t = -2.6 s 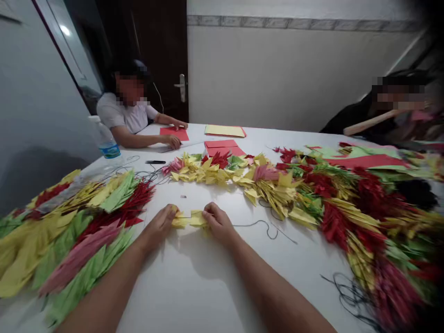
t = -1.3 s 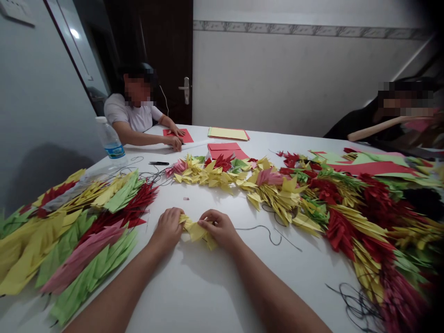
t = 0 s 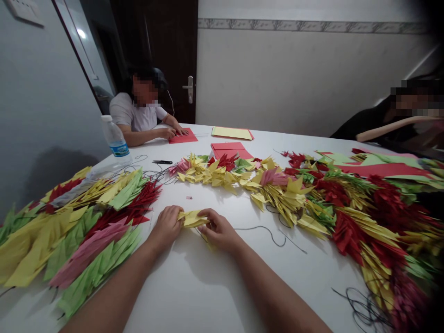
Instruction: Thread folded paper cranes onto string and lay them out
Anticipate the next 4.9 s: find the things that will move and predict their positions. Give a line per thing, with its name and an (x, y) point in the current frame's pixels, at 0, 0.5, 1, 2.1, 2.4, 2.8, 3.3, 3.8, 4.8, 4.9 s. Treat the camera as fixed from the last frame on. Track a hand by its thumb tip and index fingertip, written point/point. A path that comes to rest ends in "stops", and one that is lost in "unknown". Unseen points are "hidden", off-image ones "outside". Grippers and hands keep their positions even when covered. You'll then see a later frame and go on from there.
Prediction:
left hand: (181, 215)/(184, 215) (177, 220)/(186, 213) (191, 223)/(190, 212) (181, 218)/(187, 213) (178, 215)/(186, 211) (176, 215)/(183, 210) (176, 216)/(184, 212) (177, 216)/(185, 213) (193, 230)/(198, 212) (200, 235)/(199, 213)
right hand: (199, 227)/(198, 218) (199, 234)/(192, 217) (196, 239)/(190, 217) (200, 234)/(202, 227) (207, 242)/(208, 237) (205, 251)/(206, 236) (214, 216)/(216, 217) (211, 217)/(204, 215) (204, 214)/(202, 209) (202, 215)/(201, 209)

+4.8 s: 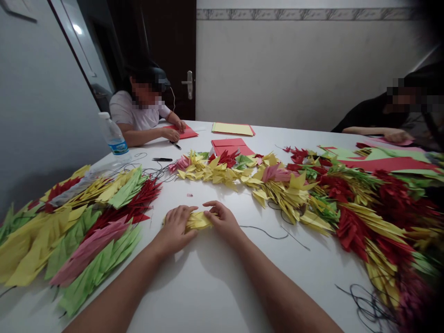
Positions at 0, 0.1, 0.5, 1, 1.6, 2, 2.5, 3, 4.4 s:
string of yellow paper cranes: (191, 220) (191, 220) (192, 219) (190, 217) (191, 216) (200, 218) (248, 224) (244, 230) (236, 243)
left hand: (194, 228)/(198, 210) (201, 233)/(199, 211) (199, 227)/(197, 212) (197, 223)/(193, 210) (198, 224)/(194, 208) (201, 230)/(197, 208) (209, 245)/(204, 212) (250, 239)/(240, 216) (241, 252)/(243, 224)
right hand: (204, 212)/(203, 207) (203, 212)/(201, 206) (212, 201)/(218, 203) (221, 196)/(226, 199) (216, 199)/(220, 205) (224, 188)/(227, 197) (256, 181)/(258, 191) (248, 187)/(250, 196) (254, 192)/(258, 202)

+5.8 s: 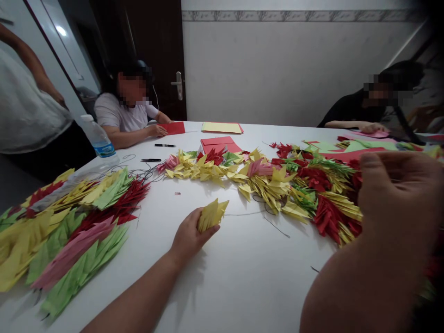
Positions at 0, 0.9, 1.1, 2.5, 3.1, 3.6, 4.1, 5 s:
string of yellow paper cranes: (211, 216) (196, 202) (196, 203) (197, 205) (186, 202) (183, 201) (184, 203) (190, 206)
left hand: (217, 225)/(210, 214) (191, 208)/(189, 195) (191, 210)/(189, 196) (200, 214)/(196, 192) (196, 205)/(193, 193) (194, 203)/(193, 191) (197, 208)/(195, 191) (197, 213)/(200, 197)
right hand: (367, 154)/(358, 156) (211, 192)/(211, 195) (210, 193)/(211, 197) (208, 196)/(206, 199) (210, 189)/(202, 194) (206, 195)/(206, 202) (215, 187)/(213, 194) (302, 145)/(295, 154)

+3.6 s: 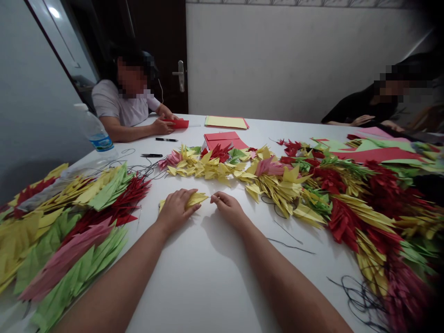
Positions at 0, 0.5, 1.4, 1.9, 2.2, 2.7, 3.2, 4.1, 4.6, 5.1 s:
string of yellow paper cranes: (187, 201) (188, 204) (197, 209) (199, 210) (199, 215) (147, 195) (129, 199) (135, 200) (143, 199) (138, 193)
left hand: (198, 204)/(197, 191) (202, 209)/(200, 190) (202, 215)/(205, 197) (204, 213)/(207, 200) (197, 217)/(206, 201) (165, 180)/(161, 181) (144, 184)/(138, 175) (149, 179)/(146, 173) (152, 204)/(150, 185) (140, 195)/(143, 189)
right hand: (212, 196)/(212, 203) (222, 188)/(220, 195) (337, 143)/(328, 154) (442, 142)/(432, 152) outside (364, 146)/(362, 155) (326, 145)/(316, 158) (317, 147)/(309, 160) (323, 146)/(317, 159) (322, 147)/(317, 160)

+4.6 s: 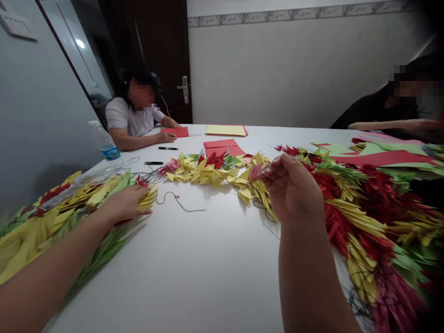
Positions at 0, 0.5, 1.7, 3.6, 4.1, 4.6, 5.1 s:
string of pink paper cranes: (258, 171) (258, 171) (256, 171) (285, 72) (206, 202) (191, 206) (193, 207)
left hand: (150, 207)/(149, 190) (139, 199)/(142, 193) (221, 221)/(226, 221) (223, 221)/(226, 222) (233, 256)/(238, 227) (237, 278)/(236, 267) (184, 210)/(182, 192)
right hand: (280, 154)/(277, 165) (279, 155)/(277, 165) (260, 176)/(258, 173) (282, 69)/(281, 78) (196, 199)/(197, 198) (217, 220)/(217, 208) (217, 207)/(218, 211)

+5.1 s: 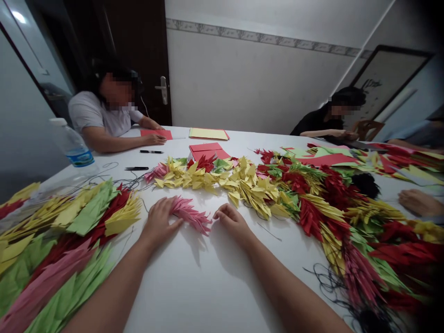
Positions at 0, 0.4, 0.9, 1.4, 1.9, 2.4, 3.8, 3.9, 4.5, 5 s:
string of pink paper cranes: (189, 214) (201, 223) (200, 220) (201, 223) (200, 226) (205, 226) (207, 228) (207, 229) (207, 229) (203, 227)
left hand: (180, 218)/(176, 199) (188, 223)/(188, 208) (182, 220)/(186, 208) (183, 225)/(186, 214) (180, 231)/(185, 221) (182, 230)/(182, 224) (179, 229)/(175, 227) (178, 228)/(174, 226) (177, 228)/(172, 224) (231, 234)/(232, 221)
right hand: (217, 212)/(218, 215) (221, 208)/(223, 211) (248, 207)/(250, 205) (223, 233)/(219, 217) (213, 232)/(206, 219) (232, 226)/(226, 213) (243, 218)/(247, 221) (242, 221)/(243, 221) (243, 223)/(244, 226) (241, 225)/(243, 227)

